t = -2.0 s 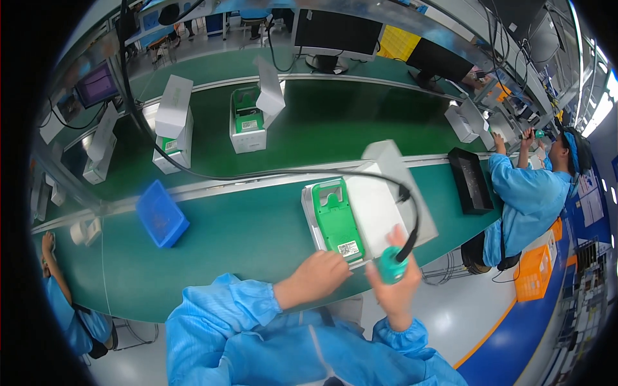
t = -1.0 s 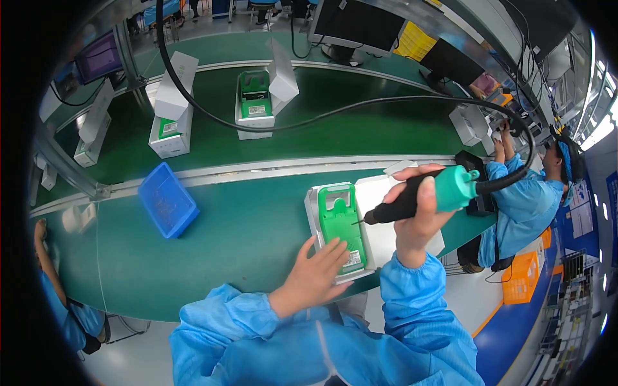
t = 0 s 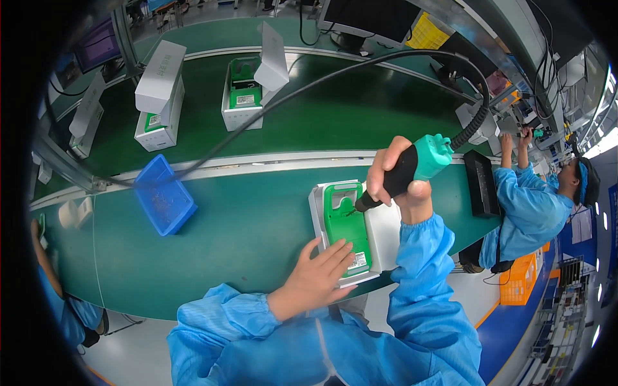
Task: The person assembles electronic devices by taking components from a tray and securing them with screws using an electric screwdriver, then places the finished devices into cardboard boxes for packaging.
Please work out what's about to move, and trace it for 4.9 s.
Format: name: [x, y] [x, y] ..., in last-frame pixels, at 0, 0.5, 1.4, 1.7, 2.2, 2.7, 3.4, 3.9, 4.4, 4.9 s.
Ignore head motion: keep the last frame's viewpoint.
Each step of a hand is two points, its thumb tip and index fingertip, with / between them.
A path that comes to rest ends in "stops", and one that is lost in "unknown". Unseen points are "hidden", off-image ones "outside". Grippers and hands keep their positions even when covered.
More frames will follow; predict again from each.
teal and black electric screwdriver: [403, 171] [401, 170] [445, 231] [459, 229] [427, 221] [382, 220] [391, 225] [387, 252] [427, 225] [449, 137]
white cardboard box: [365, 234] [365, 229] [373, 230] [373, 230] [374, 230] [378, 234] [389, 231] [343, 131] [289, 96] [289, 96]
green and white payment terminal: [346, 229] [346, 227] [351, 231] [351, 231] [352, 231] [352, 239] [365, 235] [325, 128] [268, 92] [268, 92]
left hand: [351, 286]/[352, 257] [350, 286]/[352, 258] [338, 262]/[336, 256] [184, 214]/[178, 215] [342, 243]/[344, 219] [319, 239]/[311, 236] [347, 249]/[341, 239] [307, 168]/[297, 157] [305, 181]/[304, 172] [310, 206]/[310, 204]
right hand: [420, 191]/[389, 163] [376, 159]/[387, 149] [456, 223]/[446, 196] [477, 218]/[465, 198] [429, 204]/[420, 192] [370, 201]/[359, 200] [380, 212]/[374, 200] [379, 242]/[367, 232] [425, 207]/[417, 206] [445, 142]/[456, 133]

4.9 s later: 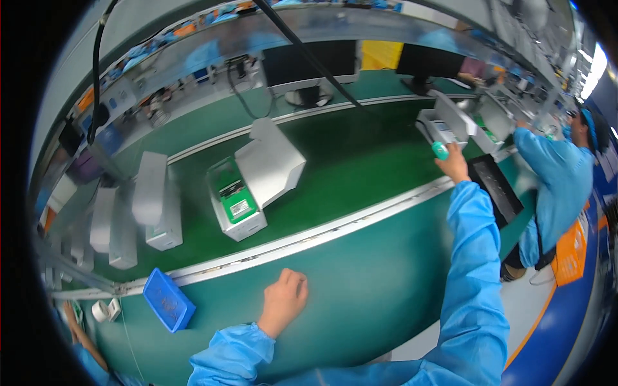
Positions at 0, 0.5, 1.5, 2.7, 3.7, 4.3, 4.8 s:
teal and black electric screwdriver: [440, 152] [437, 148] [358, 359] [434, 310] [409, 278] [398, 267] [371, 259]
white cardboard box: [444, 125] [436, 126] [339, 361] [356, 345] [342, 314] [345, 308] [347, 308]
green and white payment terminal: [441, 128] [434, 130] [344, 353] [350, 325] [335, 314] stops
left hand: [302, 283]/[301, 281] [310, 284]/[308, 282] [335, 299]/[323, 278] [387, 357]/[378, 343] [368, 350]/[360, 321] stops
right hand: [438, 160]/[447, 144] [435, 158]/[442, 147] [358, 365]/[358, 346] [413, 312]/[431, 285] [415, 271]/[416, 234] [394, 264]/[395, 228] [342, 253]/[351, 234]

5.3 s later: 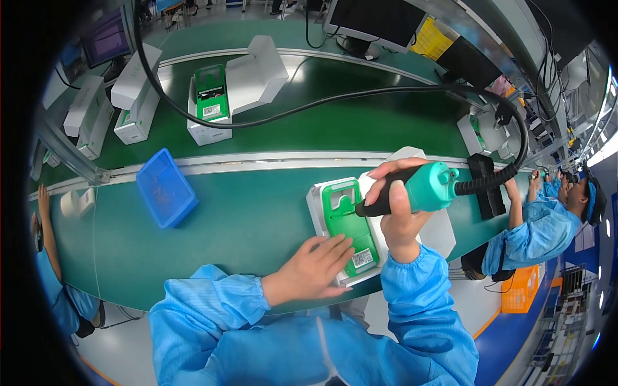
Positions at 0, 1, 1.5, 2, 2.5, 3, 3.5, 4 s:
teal and black electric screwdriver: [408, 190] [467, 243] [448, 239] [369, 224] [386, 231] [396, 242] [413, 245] [457, 174]
white cardboard box: [367, 224] [379, 224] [376, 225] [383, 225] [382, 229] [391, 223] [328, 107] [289, 86]
green and white payment terminal: [349, 228] [359, 229] [357, 231] [353, 233] [363, 232] [361, 221] [309, 103] [270, 88]
small green battery cover: [348, 226] [348, 226] [350, 225] [293, 207] hidden hidden hidden hidden
left hand: [346, 286]/[349, 251] [172, 199]/[169, 196] [348, 236]/[343, 218] [282, 209]/[273, 212] [321, 199]/[320, 194] [342, 288]/[335, 276] [288, 145]/[284, 133] [303, 174]/[302, 164]
right hand: [387, 185]/[403, 163] [493, 236]/[473, 213] [460, 233]/[446, 211] [358, 203]/[348, 199] [378, 211]/[366, 200] [395, 230]/[376, 218] [412, 230]/[403, 220] [452, 157]/[457, 161]

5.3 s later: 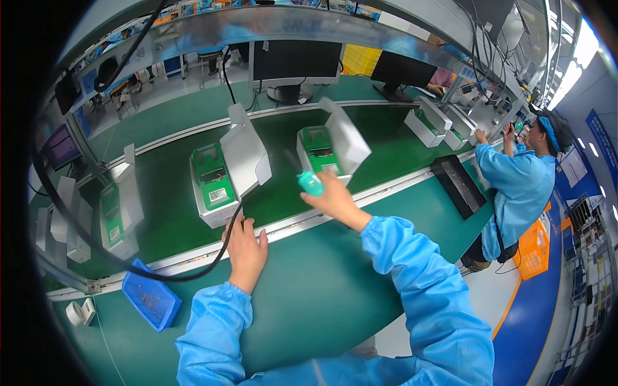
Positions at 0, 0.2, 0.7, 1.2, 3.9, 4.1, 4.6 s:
teal and black electric screwdriver: [312, 184] [322, 195] [417, 175] [421, 140] [434, 262] [407, 246] [399, 238]
white cardboard box with green terminal: [328, 150] [312, 153] [234, 202] stops
white cardboard box: [428, 124] [428, 124] [428, 124] [428, 124] [368, 269] [367, 271] [365, 276]
green and white payment terminal: [426, 123] [426, 123] hidden hidden [351, 280] stops
left hand: [261, 234]/[252, 222] [260, 235]/[249, 223] [258, 238]/[252, 227] [248, 242]/[245, 234] [359, 331]/[363, 305] stops
right hand: [305, 196]/[316, 176] [301, 192]/[310, 181] [410, 155]/[411, 160] [412, 142]/[423, 143] [436, 246]/[431, 227] [406, 225]/[405, 216] [395, 225]/[392, 211]

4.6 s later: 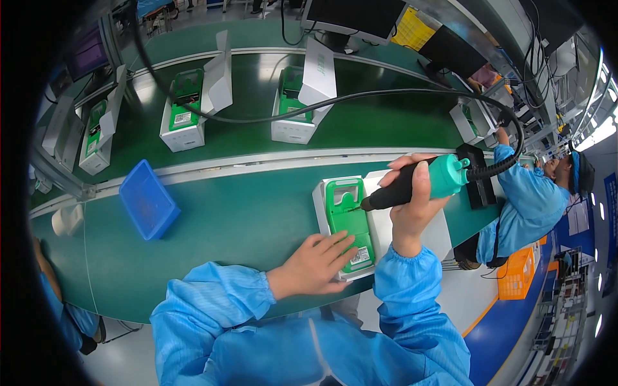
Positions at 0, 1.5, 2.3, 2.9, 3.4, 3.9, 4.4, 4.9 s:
teal and black electric screwdriver: [415, 183] [463, 262] [421, 235] [373, 214] [387, 219] [398, 245] [368, 238] [384, 229]
white cardboard box: [367, 222] [385, 235] [380, 226] [391, 223] [398, 226] [404, 181] [320, 81] [320, 81]
green and white payment terminal: [349, 224] [351, 226] [352, 226] [356, 228] [368, 229] [373, 181] [302, 79] [302, 79]
small green battery cover: [349, 222] [349, 222] [350, 220] [299, 180] hidden hidden hidden hidden
left hand: [344, 280]/[355, 250] [296, 253]/[297, 249] [348, 240]/[343, 214] [285, 189]/[282, 191] [333, 202]/[328, 198] [335, 224]/[338, 212] [294, 179]/[296, 165] [323, 196]/[323, 182]
right hand: [416, 168]/[414, 158] [498, 263]/[479, 227] [431, 218]/[417, 208] [365, 190]/[356, 186] [386, 193]/[377, 184] [395, 229]/[381, 214] [371, 219]/[356, 218] [393, 211]/[378, 209]

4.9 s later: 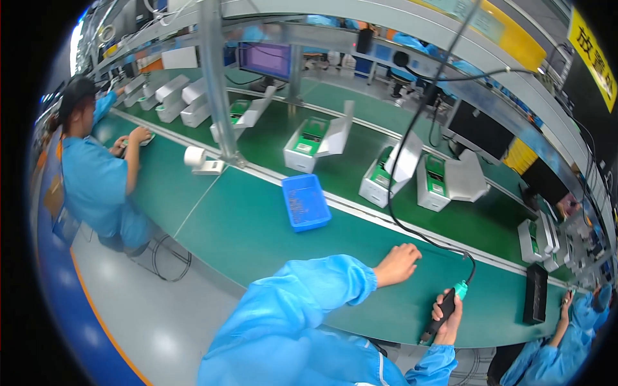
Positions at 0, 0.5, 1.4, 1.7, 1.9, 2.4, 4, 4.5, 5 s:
left hand: [412, 266]/[417, 256] [414, 267]/[419, 258] [410, 268]/[414, 262] [412, 269]/[414, 263] [425, 282]/[425, 279] [490, 321]/[532, 312] [478, 309]/[526, 311] [477, 317]/[522, 322] [500, 322]/[534, 327]

